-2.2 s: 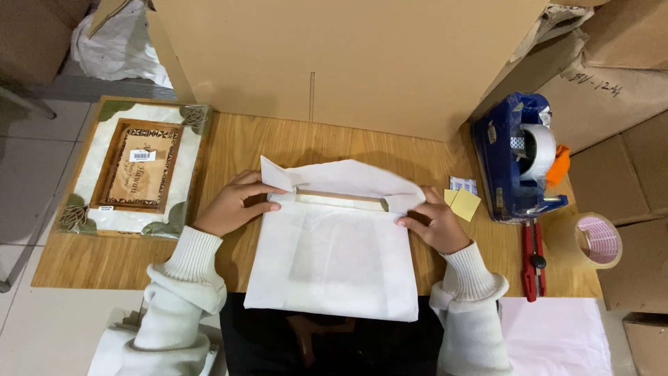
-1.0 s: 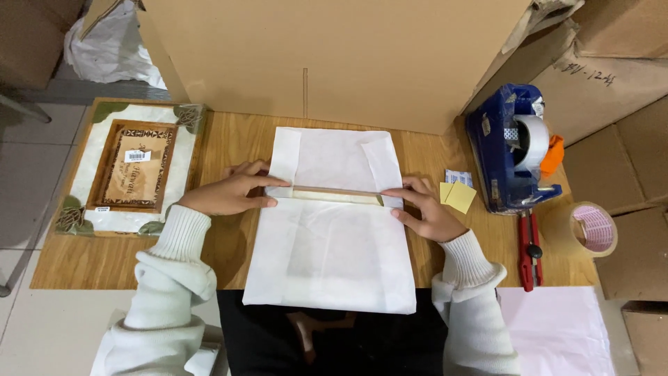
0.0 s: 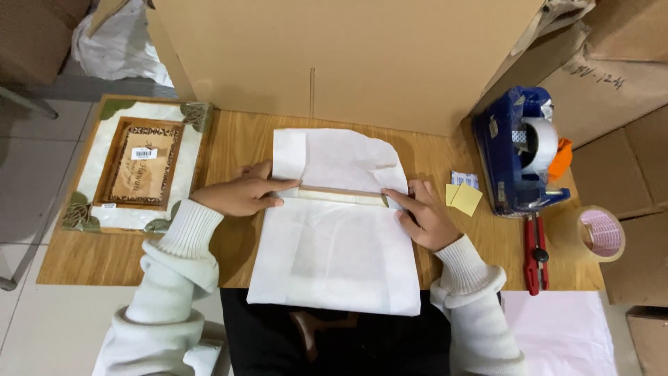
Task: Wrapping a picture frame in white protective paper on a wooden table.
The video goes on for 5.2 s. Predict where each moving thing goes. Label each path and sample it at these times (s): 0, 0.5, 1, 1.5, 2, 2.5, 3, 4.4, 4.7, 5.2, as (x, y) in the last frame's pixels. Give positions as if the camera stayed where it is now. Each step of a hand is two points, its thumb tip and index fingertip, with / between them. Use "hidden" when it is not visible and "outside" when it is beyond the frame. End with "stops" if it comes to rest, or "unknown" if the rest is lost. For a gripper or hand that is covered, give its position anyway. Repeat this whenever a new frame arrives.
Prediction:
picture frame in white wrapping paper: (336, 237) (337, 234) (338, 235) (338, 240) (336, 249) (337, 250) (336, 251) (343, 245) (326, 249) (315, 249)
left hand: (281, 199)/(301, 179) (282, 199)/(290, 185) (283, 198)/(300, 185) (280, 200)/(300, 186) (279, 206)/(279, 203) (274, 204)/(274, 188) (276, 218)/(285, 216) (306, 220)/(310, 192) (304, 206)/(299, 195) (298, 332)/(278, 300)
right hand: (400, 213)/(387, 192) (400, 212)/(389, 194) (398, 206)/(387, 192) (406, 200)/(398, 187) (405, 221)/(401, 218) (398, 230)/(409, 221) (411, 232)/(398, 228) (405, 288)/(395, 271) (361, 326)/(354, 309) (347, 328)/(338, 326)

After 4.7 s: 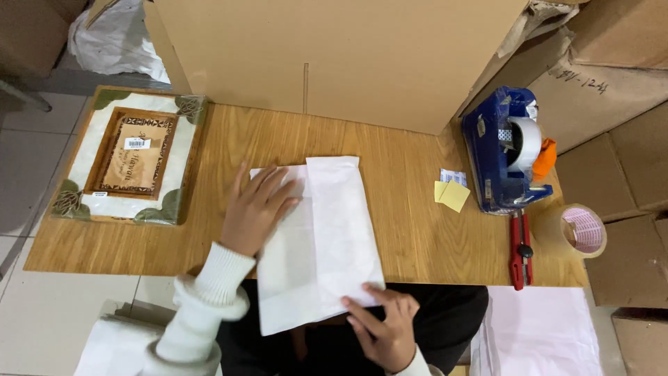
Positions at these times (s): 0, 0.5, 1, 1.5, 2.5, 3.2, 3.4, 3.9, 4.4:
picture frame in white wrapping paper: (317, 240) (307, 240) (318, 229) (308, 212) (310, 225) stops
left hand: (297, 197)/(292, 186) (288, 321)/(269, 288) (243, 264)/(261, 248) (255, 259)/(248, 239) (233, 222)/(235, 207) (245, 223)/(229, 212) (251, 227)/(230, 212) (247, 226)/(231, 215) (233, 224)/(230, 219)
right hand: (350, 317)/(344, 300) (337, 318)/(328, 315) (311, 323)/(301, 319) (257, 296)/(261, 290) (364, 298)/(374, 291) (373, 263)/(383, 254) (371, 255)/(380, 248) (376, 257)/(381, 248) (377, 258)/(378, 249)

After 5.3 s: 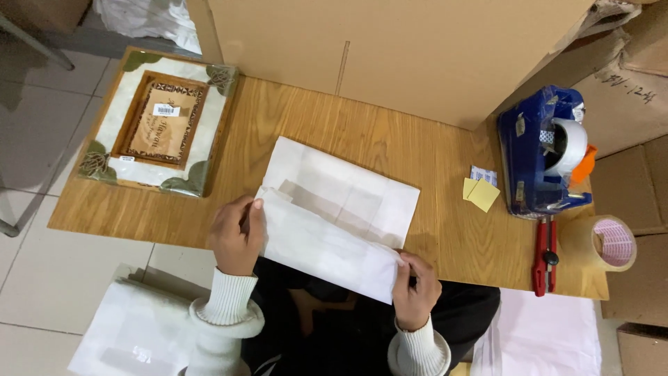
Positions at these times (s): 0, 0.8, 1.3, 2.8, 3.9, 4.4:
left hand: (259, 205)/(253, 201) (263, 199)/(261, 194) (262, 198)/(259, 185) (269, 211)/(255, 185) (323, 232)/(308, 191) (324, 227)/(308, 187)
right hand: (405, 260)/(407, 256) (398, 246)/(399, 246) (396, 245)/(396, 244) (394, 247)/(396, 243) (361, 208)/(358, 172) (349, 236)/(342, 198)

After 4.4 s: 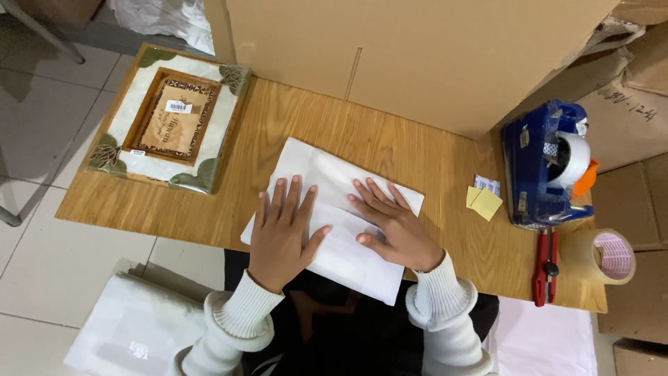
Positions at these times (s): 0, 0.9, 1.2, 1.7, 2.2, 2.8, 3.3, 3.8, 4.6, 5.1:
strip of clear tape: hidden hidden hidden hidden hidden hidden (583, 196) (578, 218) (576, 222) (568, 226)
left hand: (328, 227)/(315, 187) (328, 223)/(320, 189) (314, 217)/(314, 186) (332, 240)/(334, 203) (339, 240)/(334, 205) stops
right hand: (353, 237)/(347, 200) (354, 232)/(353, 207) (326, 284)/(337, 232) (322, 288)/(339, 234) (426, 263)/(426, 241) (580, 192)/(565, 204) (593, 203)/(585, 217) (586, 222)/(583, 237) (584, 225)/(581, 239) (590, 230)/(555, 229)

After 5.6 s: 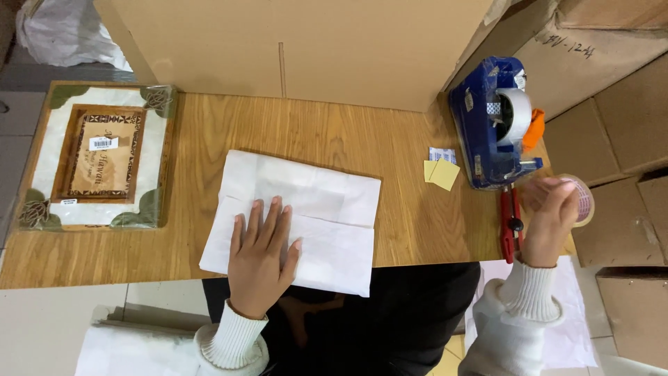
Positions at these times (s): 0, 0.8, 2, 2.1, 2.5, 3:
strip of clear tape: (543, 180) (527, 167) (523, 169) (514, 175) (455, 195) (363, 216)
right hand: (572, 184)/(543, 185) (537, 166)/(522, 173) (535, 168)/(517, 175) (526, 171)/(514, 179) (466, 194)/(461, 187) (368, 223)/(361, 209)

